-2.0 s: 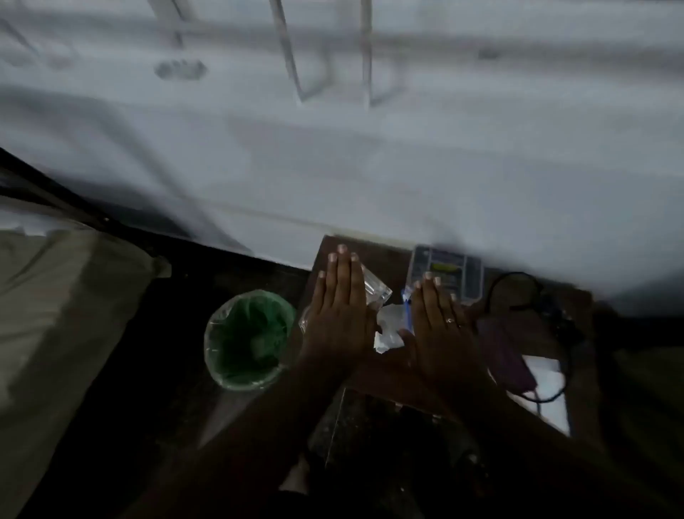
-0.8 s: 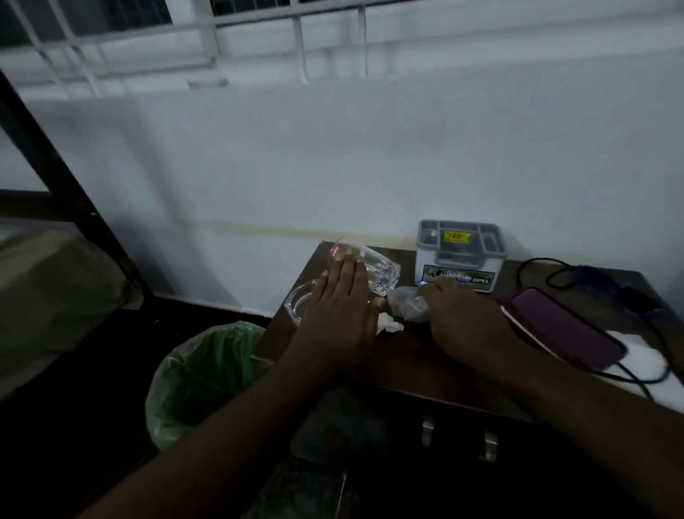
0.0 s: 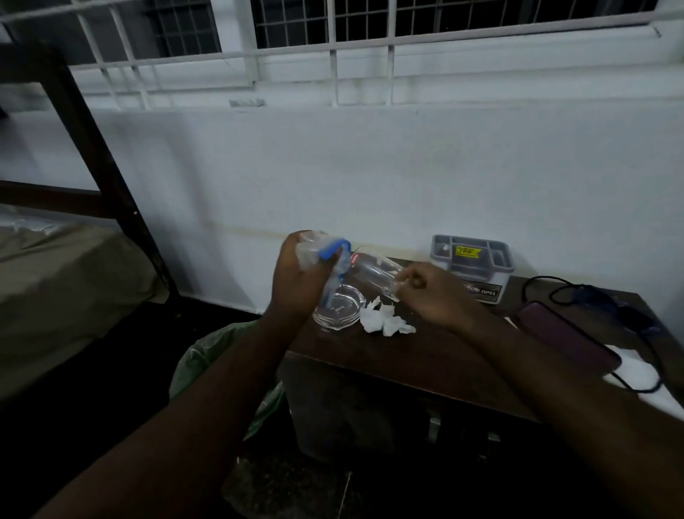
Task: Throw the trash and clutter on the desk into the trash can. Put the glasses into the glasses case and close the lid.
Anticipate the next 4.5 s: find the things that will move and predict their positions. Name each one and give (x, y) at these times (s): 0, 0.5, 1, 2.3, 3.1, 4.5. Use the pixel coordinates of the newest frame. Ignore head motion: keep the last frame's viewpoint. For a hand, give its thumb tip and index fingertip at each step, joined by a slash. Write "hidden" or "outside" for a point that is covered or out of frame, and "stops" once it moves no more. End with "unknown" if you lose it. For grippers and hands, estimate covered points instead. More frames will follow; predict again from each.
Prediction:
clear plastic bag with blue strip: (324, 259) (293, 269) (286, 278) (268, 287) (224, 398) hidden
crumpled white tissue: (384, 319) (385, 317) (400, 322) (371, 307) (236, 380) hidden
purple glasses case: (564, 338) (564, 338) (564, 338) (564, 338) hidden (544, 337)
left hand: (337, 250)/(323, 241) (300, 254)/(285, 252) (293, 262)/(280, 260) (279, 274)/(271, 278) (217, 291)/(224, 312) (451, 314)/(457, 319)
right hand: (395, 286)/(395, 282) (373, 325)/(386, 314) (397, 309)/(400, 301) (370, 311)/(358, 302) (241, 330)/(236, 310) (590, 344)/(585, 343)

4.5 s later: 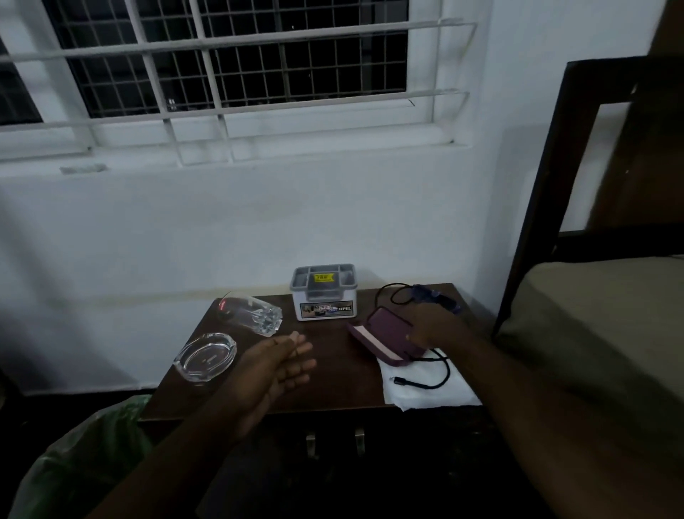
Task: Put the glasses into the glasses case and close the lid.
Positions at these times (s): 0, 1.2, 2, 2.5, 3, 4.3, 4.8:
purple glasses case: (387, 335) (335, 322) (318, 321) (310, 319) (309, 324) (303, 343) (425, 282)
blue-framed glasses: (435, 299) (428, 295) (334, 341) (336, 345) (337, 341) hidden hidden
left hand: (294, 338)/(304, 340) (300, 327)/(315, 321) (293, 329)/(313, 323) (296, 328)/(314, 323) (284, 319)/(315, 318) (308, 327)/(316, 330) (312, 329)/(318, 328)
right hand: (414, 331)/(414, 331) (445, 301)/(445, 302) (354, 330)/(342, 321) (352, 326)/(347, 308) (359, 298)/(355, 313) (347, 357)/(349, 331) (443, 289)/(472, 288)

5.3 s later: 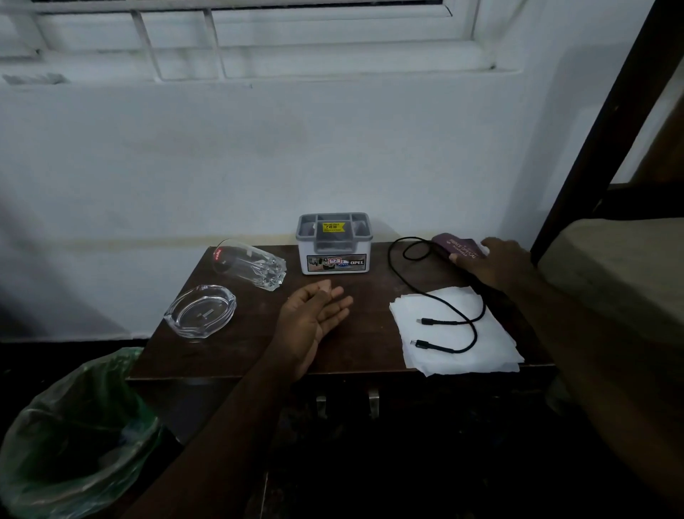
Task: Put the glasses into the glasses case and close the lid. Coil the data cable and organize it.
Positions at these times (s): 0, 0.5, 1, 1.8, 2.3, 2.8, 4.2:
black data cable: (436, 295) (435, 296) (416, 291) (395, 251) (328, 278) (321, 236) (298, 263)
left hand: (327, 288)/(333, 283) (330, 288)/(335, 286) (365, 293)/(366, 282) (324, 259)/(348, 258) (257, 208)/(269, 199) (281, 227)/(296, 221) (272, 219)/(276, 239)
right hand: (452, 258)/(481, 250) (436, 311)/(442, 302) (403, 262)/(402, 265) (393, 223)/(396, 208) (308, 287)/(306, 279) (310, 236)/(304, 239) (307, 229)/(300, 236)

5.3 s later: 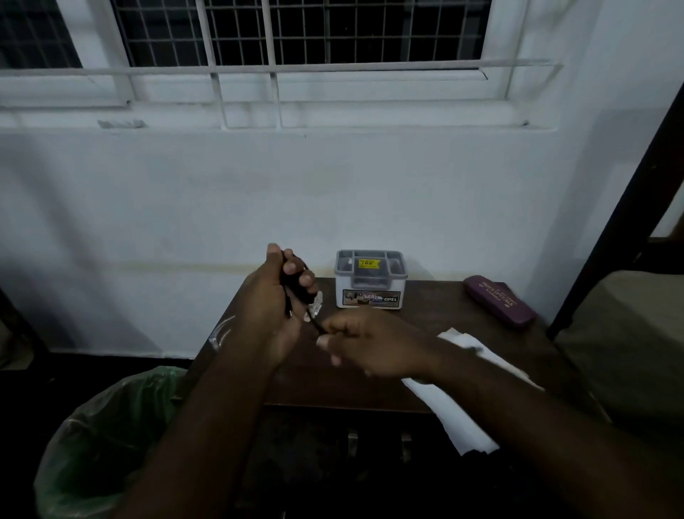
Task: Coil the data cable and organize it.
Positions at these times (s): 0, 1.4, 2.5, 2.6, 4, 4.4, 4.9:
black data cable: (300, 294) (348, 317) (328, 304) (328, 305) (344, 296) (351, 289) (342, 290)
left hand: (276, 245)/(294, 257) (341, 269)/(347, 298) (335, 265)/(321, 291) (333, 263)/(315, 290) (335, 264)/(338, 274) (342, 285)/(346, 284) (327, 272)/(333, 273)
right hand: (320, 337)/(335, 357) (355, 306)/(345, 295) (350, 291)/(354, 303) (357, 285)/(357, 299) (358, 302)/(366, 265) (366, 284)/(372, 255) (342, 300)/(341, 275)

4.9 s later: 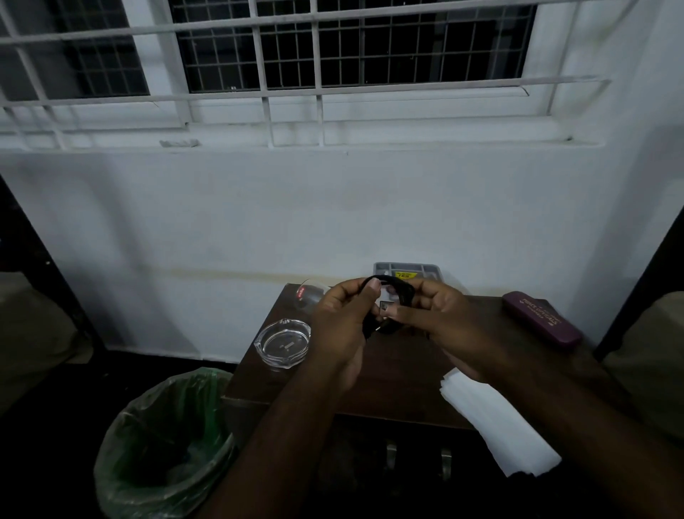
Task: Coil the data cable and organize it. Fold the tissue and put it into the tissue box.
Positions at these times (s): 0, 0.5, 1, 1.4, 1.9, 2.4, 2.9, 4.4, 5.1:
black data cable: (387, 302) (390, 305) (421, 301) (489, 308) (491, 314) (484, 309) stops
gray-lidded plastic box: (406, 282) (406, 282) (406, 282) (406, 282) (406, 282) (406, 282) (412, 289) (408, 320) (408, 320)
stack of white tissues: (500, 421) (500, 421) (500, 421) (500, 421) (500, 421) (500, 421) (500, 421) (515, 383) (512, 383)
left hand: (373, 284)/(377, 285) (378, 286)/(383, 283) (409, 322)/(403, 302) (495, 327)/(500, 323) (496, 338)/(500, 333) (491, 337)/(487, 313) (423, 306)/(415, 287) (503, 401)/(502, 369) (502, 402)/(500, 367)
right hand: (389, 312)/(387, 288) (395, 337)/(380, 301) (435, 323)/(433, 304) (497, 319)/(500, 315) (496, 326)/(495, 318) (497, 327)/(496, 311) (504, 324)/(496, 311) (504, 350)/(495, 335) (500, 350)/(496, 342)

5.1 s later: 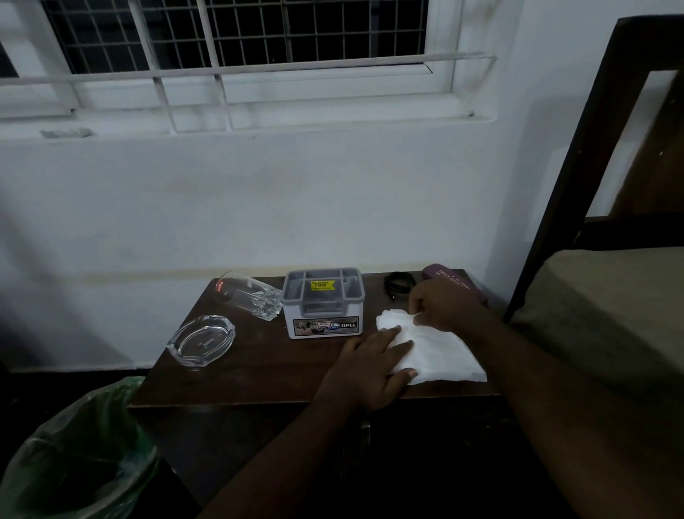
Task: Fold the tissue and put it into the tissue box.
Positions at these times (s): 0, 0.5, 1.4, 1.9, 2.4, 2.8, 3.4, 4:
left hand: (410, 368)/(411, 336) (412, 368)/(409, 337) (411, 369)/(409, 338) (411, 367)/(409, 335) (412, 368)/(410, 336) (414, 370)/(398, 348) (417, 371)/(397, 325) (410, 366)/(400, 355)
right hand: (414, 320)/(411, 313) (416, 315)/(415, 315) (412, 319)/(404, 306) (410, 317)/(406, 312) (413, 326)/(402, 316) (414, 323)/(405, 305) (424, 360)/(415, 345) (445, 355)/(433, 339)

